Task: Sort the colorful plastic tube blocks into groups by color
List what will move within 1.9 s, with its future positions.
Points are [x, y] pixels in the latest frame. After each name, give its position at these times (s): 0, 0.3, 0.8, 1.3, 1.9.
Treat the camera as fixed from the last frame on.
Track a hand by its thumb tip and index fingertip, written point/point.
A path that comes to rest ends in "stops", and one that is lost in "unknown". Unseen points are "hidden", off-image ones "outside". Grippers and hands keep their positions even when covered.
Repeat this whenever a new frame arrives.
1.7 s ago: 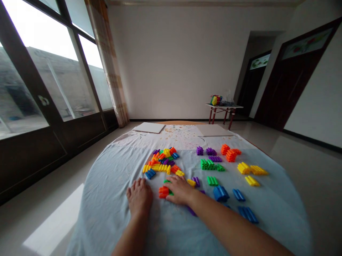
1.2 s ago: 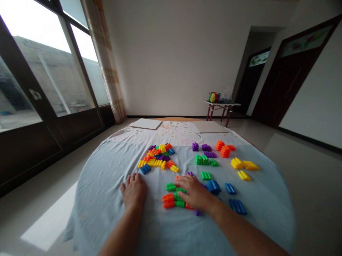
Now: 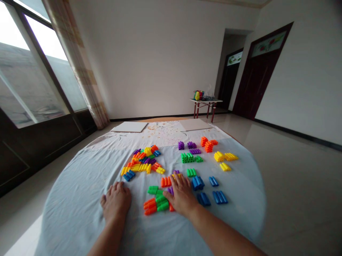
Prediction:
yellow tube block: [169, 180] [166, 180] [164, 185] [160, 190] [160, 190]
purple tube block: [181, 179] [184, 180] [188, 182] [180, 184] [170, 188]
purple three-tube block: [171, 191] [170, 193] [168, 196] [167, 200] [169, 200]
orange three-tube block: [166, 182] [157, 184] [153, 185] [150, 185] [150, 185]
green two-tube block: [153, 190] [148, 192] [143, 195] stops
right hand: [164, 193]/[169, 177] [154, 200]/[160, 180] [168, 192]/[169, 177] [171, 192]/[166, 180] [179, 191]/[172, 187]

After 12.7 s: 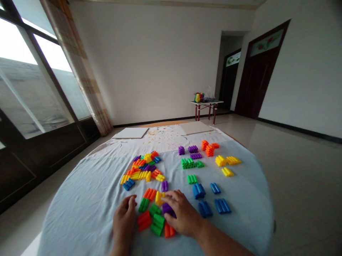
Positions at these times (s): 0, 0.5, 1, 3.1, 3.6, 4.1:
purple tube block: [167, 209] [166, 207] [162, 211] [193, 155] stops
right hand: [166, 218]/[160, 201] [163, 215]/[162, 204] [165, 214]/[157, 206] [196, 156]/[192, 153] [192, 153]/[187, 150] [156, 204]/[151, 194]

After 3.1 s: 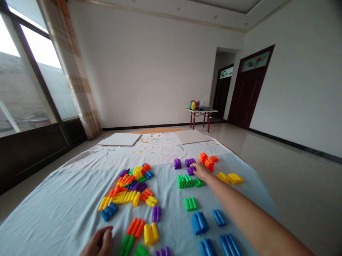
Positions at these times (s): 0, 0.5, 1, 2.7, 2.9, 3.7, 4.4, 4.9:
yellow tube block: [151, 233] [151, 233] [150, 234] [168, 239] [214, 198] [231, 191] [234, 194] [234, 194]
purple three-tube block: [162, 252] [162, 252] [162, 252] [162, 252] [162, 252] [162, 252] [164, 255] [161, 233]
right hand: [195, 171]/[190, 167] [192, 169]/[186, 165] [145, 246]/[139, 228] [173, 252]/[166, 222] [221, 208]/[213, 190] [237, 192]/[227, 182] outside/[158, 250] [168, 247]/[159, 224]

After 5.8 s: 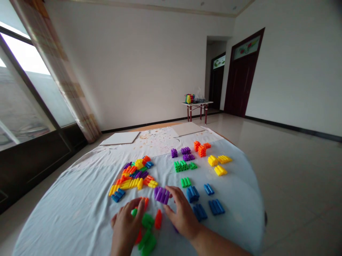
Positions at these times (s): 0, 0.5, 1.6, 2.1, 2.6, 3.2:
purple three-tube block: [162, 196] [166, 197] [192, 155] [193, 156] [193, 156] hidden
left hand: [143, 202]/[143, 202] [123, 202]/[125, 202] unknown
right hand: [169, 206]/[165, 188] [173, 209]/[168, 188] [194, 154]/[191, 153] [191, 155]/[191, 153] [197, 156]/[192, 154] [182, 160]/[174, 157]

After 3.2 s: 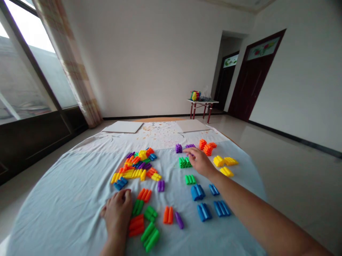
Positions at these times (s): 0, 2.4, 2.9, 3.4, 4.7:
orange two-tube block: [168, 215] [216, 151] [214, 152] hidden [217, 154]
orange three-tube block: [145, 195] [145, 195] [145, 195] [145, 195] [153, 199]
right hand: [189, 158]/[181, 153] [216, 153]/[211, 149] [214, 153]/[213, 152] [213, 147]/[208, 145] [157, 200]/[150, 199]

